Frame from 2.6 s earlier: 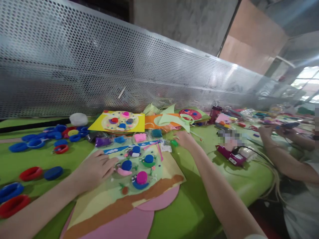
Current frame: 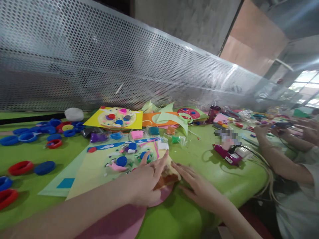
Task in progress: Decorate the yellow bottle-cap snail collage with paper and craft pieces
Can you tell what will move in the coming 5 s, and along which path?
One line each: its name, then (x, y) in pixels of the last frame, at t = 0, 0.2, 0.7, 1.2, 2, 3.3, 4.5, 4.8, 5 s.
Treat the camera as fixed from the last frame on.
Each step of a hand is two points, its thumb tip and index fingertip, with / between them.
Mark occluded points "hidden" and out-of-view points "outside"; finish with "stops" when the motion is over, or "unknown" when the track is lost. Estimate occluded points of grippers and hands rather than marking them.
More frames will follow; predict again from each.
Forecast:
left hand: (162, 189)/(169, 151) (165, 189)/(171, 151) (164, 191)/(171, 151) (167, 190)/(171, 152) (171, 188)/(170, 154) (102, 161)/(112, 147) (108, 163)/(113, 149) stops
right hand: (180, 185)/(169, 168) (179, 186)/(168, 171) (184, 181)/(167, 173) (180, 180)/(176, 158) (187, 171)/(185, 155) (146, 197)/(132, 178) (135, 218)/(128, 190) (132, 230)/(123, 199) (132, 230)/(124, 193)

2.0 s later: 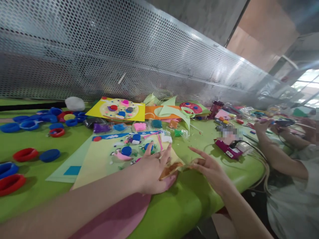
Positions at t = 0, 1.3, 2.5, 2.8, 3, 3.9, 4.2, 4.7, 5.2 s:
left hand: (175, 178)/(174, 146) (106, 151)/(116, 138) (112, 153)/(116, 139) (112, 153)/(116, 139) (113, 153)/(117, 139) (114, 154)/(117, 140) stops
right hand: (190, 162)/(188, 147) (151, 185)/(138, 167) (142, 204)/(134, 178) (139, 214)/(129, 187) (139, 214)/(130, 182) (140, 217)/(128, 184) (142, 227)/(130, 187) (151, 217)/(139, 171) (146, 227)/(133, 176)

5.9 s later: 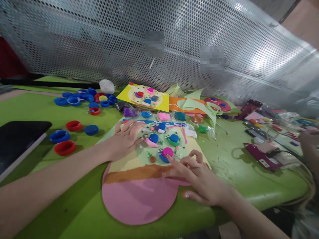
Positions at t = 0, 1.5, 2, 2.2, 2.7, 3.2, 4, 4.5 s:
pale yellow bottle-cap snail collage: (153, 149) (154, 147) (156, 136) (155, 141) (158, 147) (157, 142) (164, 127) (162, 131)
pink paper circle: (140, 188) hidden hidden hidden (137, 209) stops
pink paper circle: hidden hidden hidden hidden hidden (169, 175) (179, 184) (175, 175)
right hand: (185, 200)/(168, 158) (188, 157)/(182, 154) (192, 146)/(184, 145) (192, 161)/(184, 159) (184, 182)/(175, 178) (180, 186)/(178, 190) (206, 221)/(189, 220) (185, 216)/(179, 194)

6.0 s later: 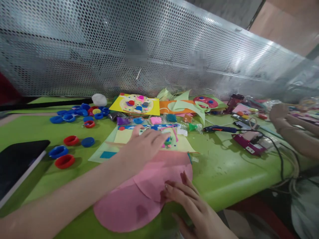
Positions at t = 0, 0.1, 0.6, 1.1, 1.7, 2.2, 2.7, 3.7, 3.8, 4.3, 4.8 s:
pale yellow bottle-cap snail collage: (151, 139) (149, 144) (148, 146) (148, 146) (148, 146) (149, 147) (148, 146) (154, 147) stops
pink paper circle: (162, 174) (167, 174) (171, 173) (171, 174) (171, 173) (167, 174) stops
small bag of green clay: (193, 127) (193, 127) (193, 127) (193, 127) (193, 127) (193, 127) (193, 127) (193, 127) (195, 127) (189, 112) (178, 117)
left hand: (151, 144)/(166, 138) (158, 162)/(173, 161) (159, 166)/(168, 166) (160, 169)/(164, 168) (158, 170)/(166, 166) (160, 166)/(164, 167) (161, 166)/(164, 164) (195, 133)/(194, 124) (194, 130)/(193, 125) (190, 113)/(191, 102) (145, 178)/(154, 155)
right hand: (180, 207)/(166, 191) (179, 205)/(165, 186) (173, 206)/(164, 185) (167, 221)/(162, 190) (172, 208)/(165, 186) (177, 184)/(176, 179) (170, 198)/(162, 190) (173, 191)/(176, 177) (175, 189)/(179, 177) (177, 188)/(177, 176) (166, 199)/(160, 189)

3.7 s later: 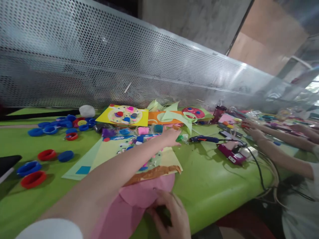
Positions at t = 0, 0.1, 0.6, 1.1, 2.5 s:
pale yellow bottle-cap snail collage: (137, 159) (137, 159) (137, 159) (135, 159) (125, 162)
small bag of green clay: (181, 138) (181, 137) (176, 123) (165, 127) (165, 127)
left hand: (181, 143)/(181, 134) (180, 140)/(180, 135) (176, 124)/(177, 114) (123, 195)/(135, 169) unknown
right hand: (151, 207)/(154, 192) (153, 205)/(157, 192) (155, 205)/(156, 190) (141, 218)/(133, 207) (128, 218)/(109, 207)

